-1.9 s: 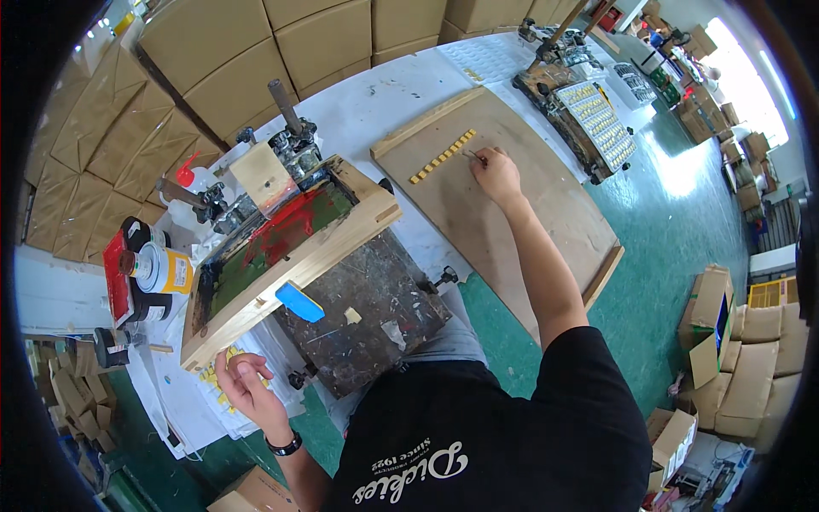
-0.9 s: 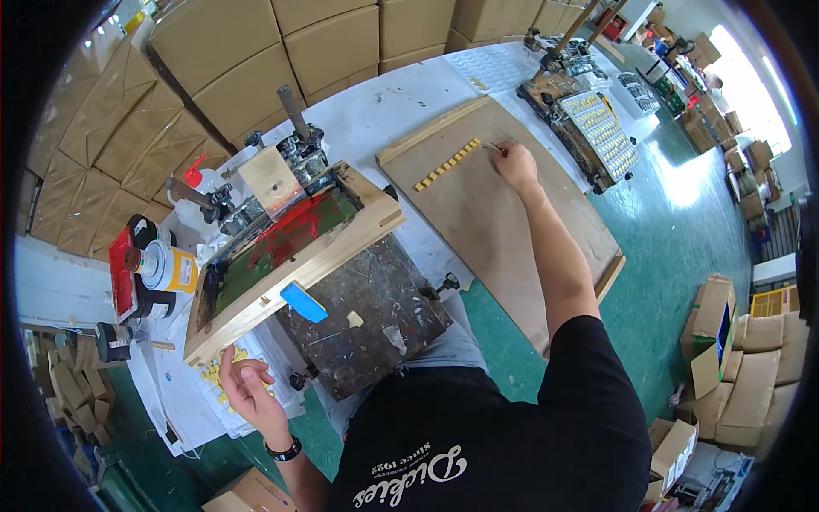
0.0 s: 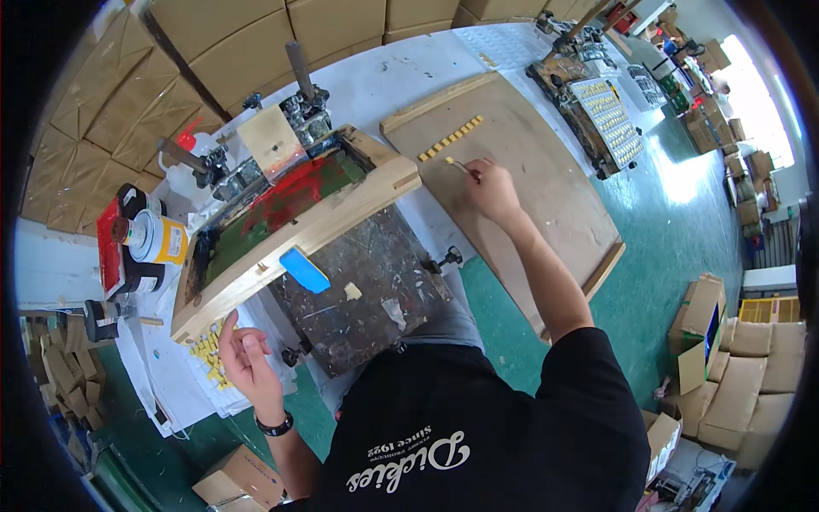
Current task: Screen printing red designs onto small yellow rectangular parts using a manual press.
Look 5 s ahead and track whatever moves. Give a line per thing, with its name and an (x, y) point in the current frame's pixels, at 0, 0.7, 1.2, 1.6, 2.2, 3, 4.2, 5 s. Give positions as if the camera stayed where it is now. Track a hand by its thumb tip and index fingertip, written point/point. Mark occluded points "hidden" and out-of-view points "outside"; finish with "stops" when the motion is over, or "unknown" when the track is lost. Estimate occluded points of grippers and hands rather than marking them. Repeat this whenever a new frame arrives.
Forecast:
metal tweezers: (465, 169) (459, 175) (439, 80) hidden hidden (463, 180) (457, 156) (469, 148)
small yellow rectangular part: (449, 160) hidden hidden hidden hidden hidden (429, 167) (429, 167)
left hand: (243, 337)/(233, 312) (248, 341)/(235, 318) (183, 332)/(178, 285) (245, 351)/(231, 334) (254, 346)/(243, 332) (208, 320)/(200, 312) (286, 303)/(283, 295) unknown
right hand: (474, 176)/(471, 172) (455, 181)/(455, 174) (457, 105)/(448, 93) (400, 203)/(392, 189) (376, 208)/(366, 193) (470, 193)/(470, 188) (458, 169)/(462, 163) (473, 159)/(475, 158)

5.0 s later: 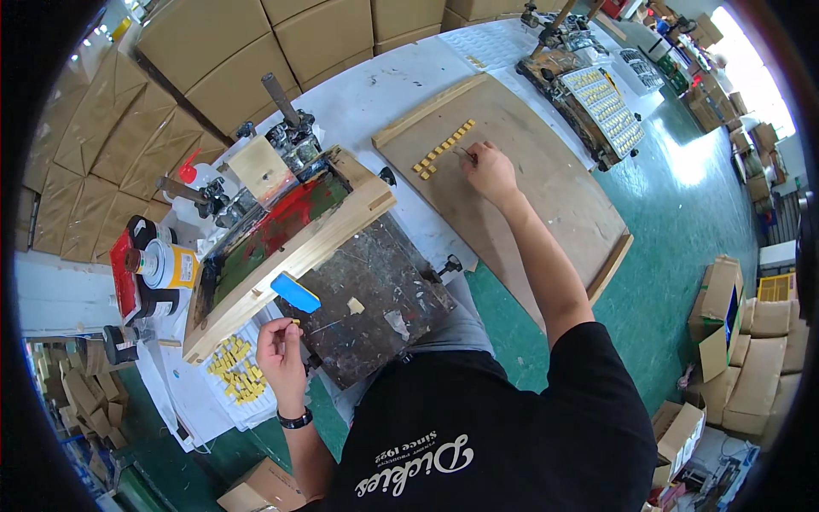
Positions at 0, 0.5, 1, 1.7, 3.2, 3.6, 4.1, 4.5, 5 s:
wooden screen printing frame: (282, 241) (282, 241) (282, 241) (282, 241) (290, 270) (284, 275) (283, 239) stops
wooden squeegee: (261, 170) (261, 170) (261, 170) (261, 170) (305, 254) (304, 235) (262, 169) stops
metal tweezers: (463, 152) (464, 152) (493, 139) (468, 209) (353, 254) hidden hidden hidden hidden
right hand: (468, 163)/(471, 162) (469, 161)/(472, 160) (494, 141)/(498, 137) (473, 224)/(471, 212) (352, 260)/(322, 250) (341, 231)/(313, 220) (394, 102)/(388, 74) (375, 229)/(368, 212) (362, 226)/(355, 209)

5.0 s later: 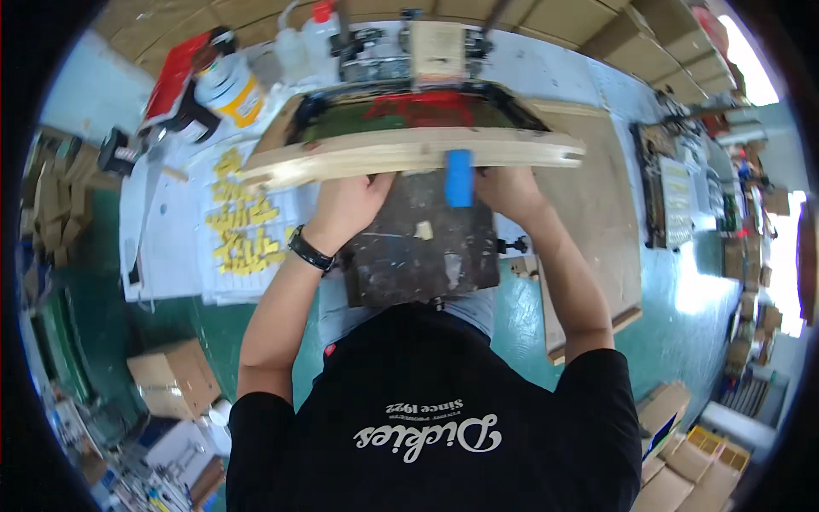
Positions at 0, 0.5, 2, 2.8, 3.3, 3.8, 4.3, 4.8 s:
wooden screen printing frame: (412, 125) (412, 125) (391, 159) (408, 130) stops
wooden squeegee: (436, 52) (436, 52) (425, 166) (448, 81) (438, 52) stops
left hand: (388, 170)/(387, 155) (403, 163)/(405, 150) (314, 232)/(308, 202) (256, 194)/(258, 175) (237, 182)/(239, 174) (356, 177)/(353, 163) (403, 166)/(398, 153) (326, 192)/(325, 170)
right hand: (466, 163)/(468, 145) (549, 179)/(550, 178) (449, 178)/(436, 152) (484, 93)/(478, 54) (523, 151)/(527, 133) (461, 163)/(458, 144) (553, 181)/(556, 180) (556, 172)/(561, 174)

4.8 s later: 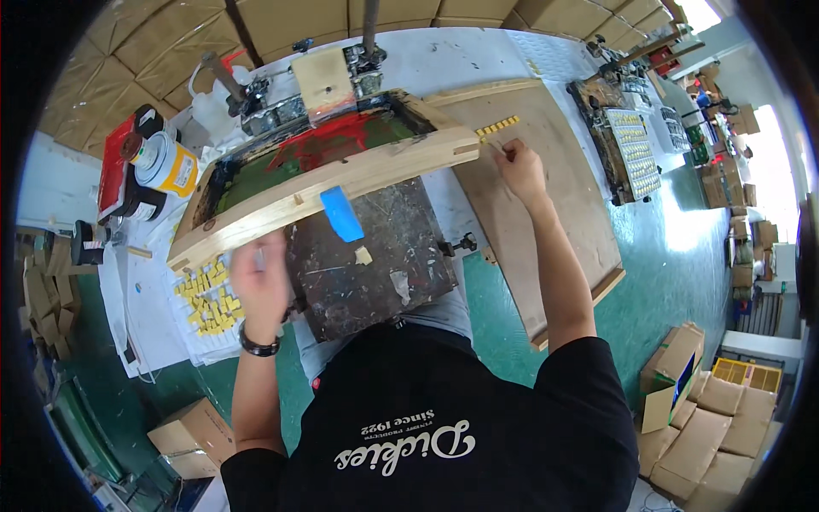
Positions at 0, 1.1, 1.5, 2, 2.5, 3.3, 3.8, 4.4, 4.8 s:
wooden screen printing frame: (320, 166) (315, 195) (307, 197) (319, 163) (319, 163) (319, 163) (319, 163) (316, 188) (319, 194)
wooden squeegee: (324, 83) (348, 205) (343, 191) (328, 84) (328, 84) (328, 84) (328, 84) (328, 84) (344, 155)
metal tweezers: (499, 148) (449, 176) (410, 200) (479, 54) (483, 99) (486, 152) (503, 146) (473, 93) hidden
left hand: (266, 242)/(261, 221) (263, 279)/(253, 251) (258, 283)/(248, 255) (193, 242)/(190, 236) (189, 238)/(187, 234) (334, 190)/(327, 177) (338, 223)/(333, 195) (207, 263)/(215, 232) (267, 283)/(257, 256)
right hand: (500, 157)/(506, 157) (382, 209)/(357, 189) (385, 192)/(360, 172) (460, 79)/(464, 48) (412, 186)/(408, 172) (483, 162)/(487, 160) (502, 154)/(507, 156) (443, 116)/(446, 94) (372, 166)/(354, 144)

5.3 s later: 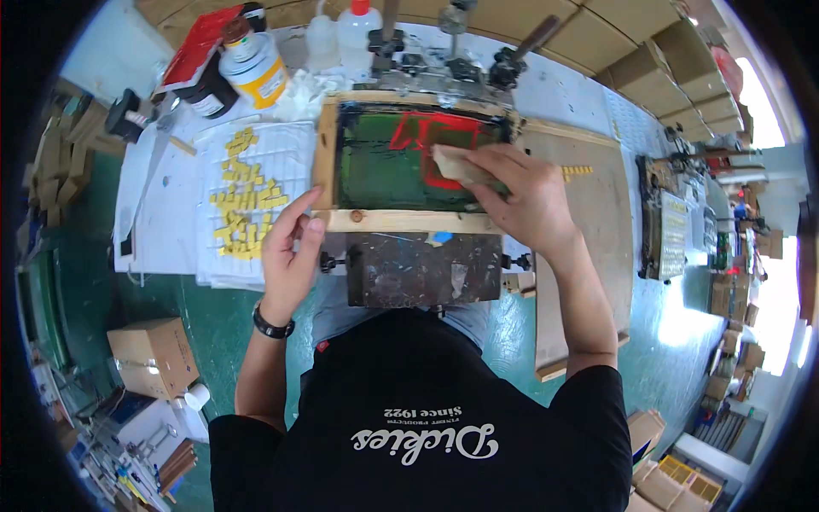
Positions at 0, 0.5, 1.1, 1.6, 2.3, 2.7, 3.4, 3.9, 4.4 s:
wooden screen printing frame: (416, 161) (444, 137) (444, 137) (444, 137) (444, 137) (444, 137) (427, 164) stops
wooden squeegee: (461, 164) (494, 74) (494, 74) (494, 74) (494, 74) (494, 74) (474, 129) (473, 152) (466, 147)
left hand: (328, 225)/(324, 191) (274, 168)/(280, 153) (257, 153)/(261, 140) (405, 170)/(407, 155) (425, 193)/(425, 166) (399, 202)/(397, 179) (328, 225)/(330, 197) (324, 224)/(325, 193) (323, 223)/(324, 192)
right hand: (487, 193)/(477, 165) (535, 110)/(537, 71) (514, 185)/(514, 165) (483, 176)/(483, 159) (575, 197)/(578, 201) (582, 199)/(585, 198) (483, 147)/(482, 115) (485, 177)/(483, 151) (477, 173)/(476, 149)

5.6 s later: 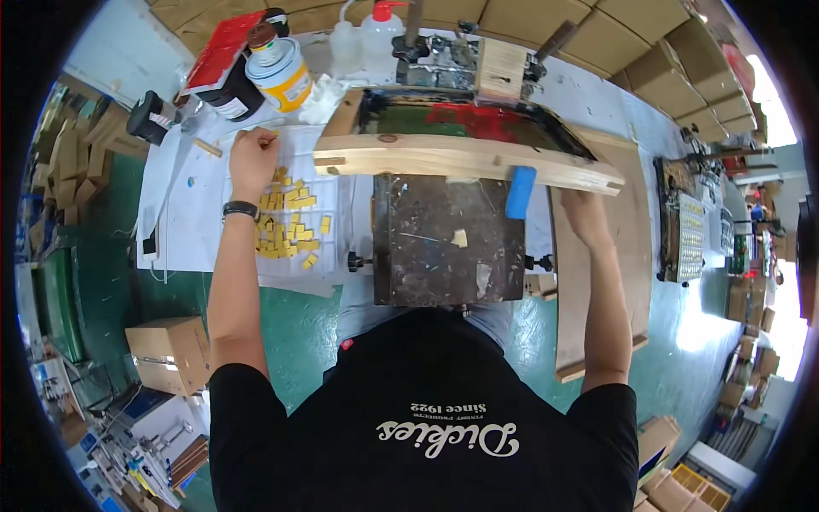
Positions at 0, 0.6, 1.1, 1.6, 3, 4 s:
wooden screen printing frame: (466, 132) (466, 132) (466, 132) (466, 132) (441, 164) (465, 136)
wooden squeegee: (500, 70) (500, 70) (500, 70) (500, 70) (483, 169) (498, 72)
metal tweezers: hidden hidden (609, 205) (600, 190) hidden hidden
left hand: (273, 144)/(273, 140) (417, 180)/(417, 158) (447, 190)/(448, 165) (401, 215)/(404, 185) (345, 222)/(345, 190) (272, 135)/(275, 132)
right hand: (557, 180)/(554, 167) (495, 179)/(499, 156) (602, 210)/(603, 212) (596, 195)/(599, 200) (502, 189)/(495, 163) (572, 175)/(573, 162)

